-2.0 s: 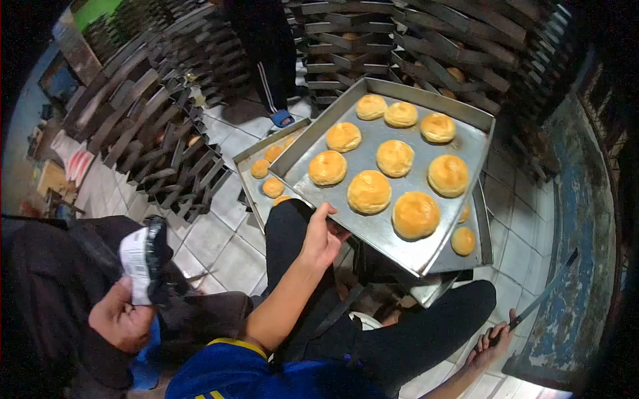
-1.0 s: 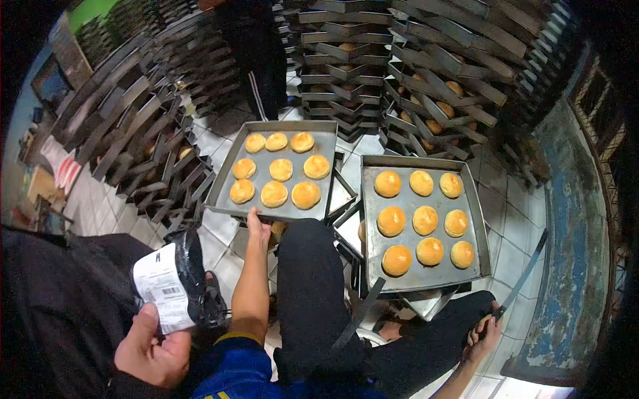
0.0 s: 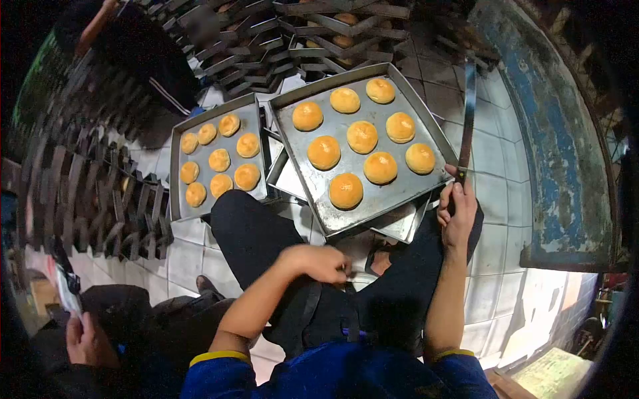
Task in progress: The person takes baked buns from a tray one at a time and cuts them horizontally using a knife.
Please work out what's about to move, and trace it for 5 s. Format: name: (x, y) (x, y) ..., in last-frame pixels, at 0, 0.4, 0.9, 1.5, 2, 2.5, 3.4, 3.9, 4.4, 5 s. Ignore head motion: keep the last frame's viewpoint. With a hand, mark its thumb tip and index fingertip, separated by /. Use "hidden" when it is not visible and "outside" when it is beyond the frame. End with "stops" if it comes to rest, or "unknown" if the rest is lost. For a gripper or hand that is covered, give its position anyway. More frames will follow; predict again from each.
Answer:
long serrated knife with black handle: (467, 135) (463, 131) (453, 128) (437, 137) (364, 165) (350, 188) (339, 180) (338, 179) (337, 177) (356, 169)
round golden bun: (345, 191) (345, 191) (349, 190) (350, 162) (306, 133) (294, 138) (297, 141) (296, 144) (304, 146) (333, 163)
left hand: (345, 277)/(348, 270) (345, 202)/(328, 173) (352, 207)/(334, 177) (358, 181)/(343, 138) (289, 150)/(292, 121) (283, 152)/(285, 125) (287, 152)/(283, 120) (289, 149)/(287, 123) (298, 148)/(295, 130) (332, 179)/(329, 141)
right hand: (458, 181)/(450, 166) (454, 186)/(445, 172) (451, 185)/(442, 174) (444, 190)/(435, 177) (387, 238)/(389, 223) (368, 247)/(368, 230) (366, 252)/(367, 232) (366, 253)/(366, 233) (359, 248)/(360, 230) (376, 232)/(372, 218)

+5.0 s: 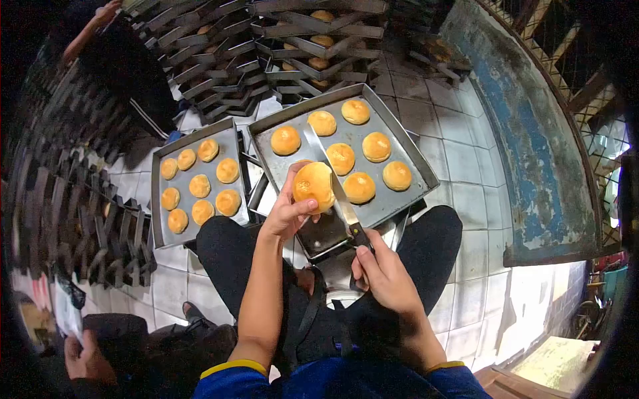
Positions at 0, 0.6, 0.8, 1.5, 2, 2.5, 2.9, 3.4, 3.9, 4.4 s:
long serrated knife with black handle: (337, 192) (342, 215) (331, 208) (338, 226) (330, 223) (326, 214) (327, 205) (319, 203) (386, 254) (402, 215)
round golden bun: (315, 188) (309, 203) (324, 222) (312, 213) (323, 211) (325, 200) (324, 184) (328, 189) (300, 184) (330, 215)
left hand: (315, 203)/(310, 166) (308, 222)/(313, 184) (316, 242)/(332, 202) (308, 235)/(320, 196) (321, 230)/(330, 190) (324, 213)/(330, 184) (328, 194)/(328, 173) (331, 200)/(333, 181) (304, 177)/(291, 166) (305, 184)/(287, 163)
right hand: (360, 250)/(355, 237) (376, 265)/(367, 250) (366, 256)/(356, 245) (382, 266)/(371, 253) (368, 260)/(357, 245) (358, 251)/(350, 237) (356, 247)/(347, 236) (351, 245)/(341, 231) (419, 285)/(411, 275) (435, 266)/(423, 254)

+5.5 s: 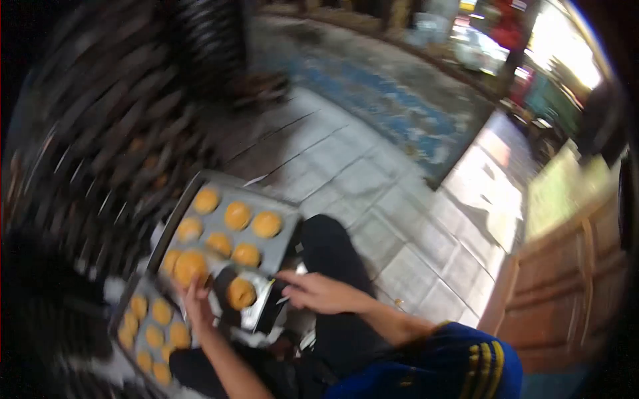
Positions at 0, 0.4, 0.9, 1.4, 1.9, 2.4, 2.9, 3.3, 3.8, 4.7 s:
long serrated knife with black handle: (245, 268) (210, 285) (210, 288) (220, 289) (229, 288) (216, 280) (223, 277) (212, 297) (219, 301) (216, 309)
round golden bun: (191, 268) (170, 294) (173, 294) (183, 298) (200, 300) (185, 282) (171, 294) (172, 295) (169, 296) (167, 297)
left hand: (195, 278)/(177, 267) (184, 303)/(162, 279) (188, 300)/(166, 281) (194, 303)/(173, 283) (213, 307)/(192, 283) (194, 292)/(181, 270) (172, 301)/(168, 282) (177, 301)/(170, 282) (175, 297)/(165, 285) (170, 298)/(166, 288)
right hand: (287, 291)/(276, 278) (261, 317)/(252, 301) (263, 319)/(255, 304) (267, 313)/(259, 302) (272, 307)/(266, 301) (255, 308)/(249, 297) (268, 315)/(266, 306) (258, 331)/(255, 315) (264, 335)/(260, 319) (263, 341)/(258, 323)

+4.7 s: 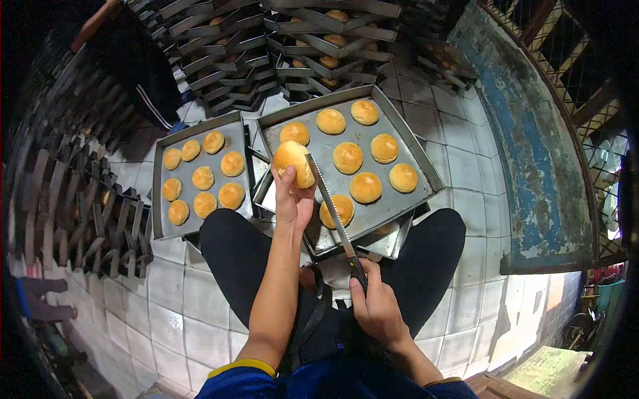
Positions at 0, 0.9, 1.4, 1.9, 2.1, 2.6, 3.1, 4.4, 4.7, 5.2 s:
long serrated knife with black handle: (334, 216) (347, 185) (345, 197) (348, 201) (348, 198) (347, 199) (339, 214) (428, 210) (428, 198) (352, 188)
round golden bun: (295, 165) (335, 183) (334, 186) (340, 187) (337, 176) (343, 180) (325, 174) stops
round golden bun: (347, 158) (347, 158) (347, 158) (347, 158) (347, 158) (347, 158) (347, 158) (358, 154) (374, 147) (321, 155)
left hand: (288, 167)/(287, 153) (339, 196)/(324, 160) (342, 198)/(323, 162) (347, 204)/(330, 162) (341, 186)/(320, 156) (342, 182)/(340, 163) (321, 168)/(325, 163) (355, 169)/(343, 143) (367, 164)/(358, 135) (303, 164)/(308, 142)
right hand: (354, 282)/(361, 262) (360, 241)/(364, 227) (363, 249)/(355, 238) (367, 251)/(354, 241) (366, 250)/(355, 238) (364, 248)/(356, 236) (358, 257)/(347, 250) (438, 260)/(426, 251) (432, 248)/(422, 239) (369, 254)/(370, 237)

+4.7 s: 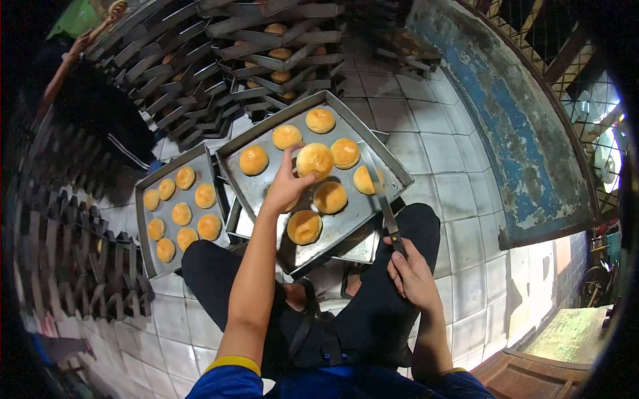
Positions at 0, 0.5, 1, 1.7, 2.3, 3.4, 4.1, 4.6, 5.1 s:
long serrated knife with black handle: (383, 201) (295, 209) (286, 219) (296, 221) (297, 224) (294, 227) (298, 224) (294, 215) (306, 237)
round golden bun: (315, 162) (260, 182) (249, 187) (269, 205) (299, 235) (278, 211) (285, 193) (292, 184) (276, 184)
left hand: (318, 177)/(305, 149) (246, 195)/(250, 171) (237, 195)/(249, 177) (268, 218)/(265, 181) (294, 254)/(304, 203) (272, 217)/(282, 186) (273, 201)/(285, 187) (278, 188)/(289, 179) (269, 180)/(269, 174)
right hand: (395, 253)/(386, 244) (320, 272)/(324, 254) (315, 282)/(319, 262) (326, 281)/(327, 263) (329, 276)/(321, 264) (324, 281)/(316, 268) (326, 268)/(314, 256) (314, 260)/(305, 247) (346, 286)/(333, 278)

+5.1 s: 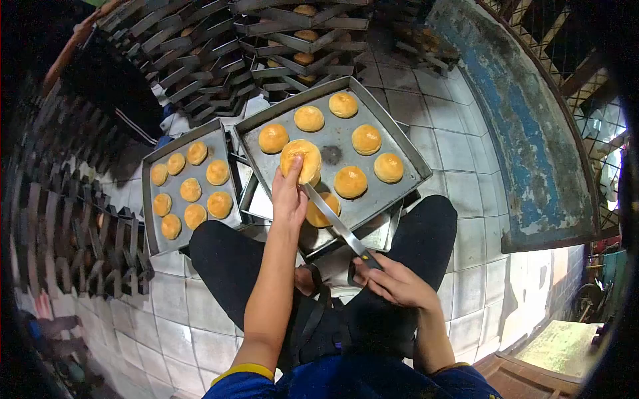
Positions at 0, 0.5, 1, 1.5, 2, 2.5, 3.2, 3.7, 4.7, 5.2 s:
long serrated knife with black handle: (332, 218) (422, 206) (420, 193) (392, 191) (340, 195) (335, 205) (344, 205) (359, 193) (327, 185) (326, 182)
round golden bun: (301, 163) (337, 145) stops
round golden bun: (350, 182) (350, 182) (353, 182) (351, 168) (300, 166) (306, 183) (323, 204) (339, 168) (308, 171) (325, 184)
left hand: (296, 157)/(295, 152) (344, 146)/(326, 126) (358, 197)/(340, 167) (344, 180)/(333, 152) (279, 165)/(290, 149) (283, 169)/(298, 157) (311, 180)/(328, 177) (312, 173)/(325, 152) (295, 174)/(301, 154) (314, 188)/(321, 161)
right hand: (370, 270)/(356, 262) (439, 259)/(425, 248) (430, 248)/(418, 237) (407, 252)/(404, 237) (365, 266)/(365, 245) (356, 271)/(356, 253) (366, 264)/(353, 251) (367, 235)/(359, 218) (353, 255)/(354, 236) (348, 249)/(348, 233)

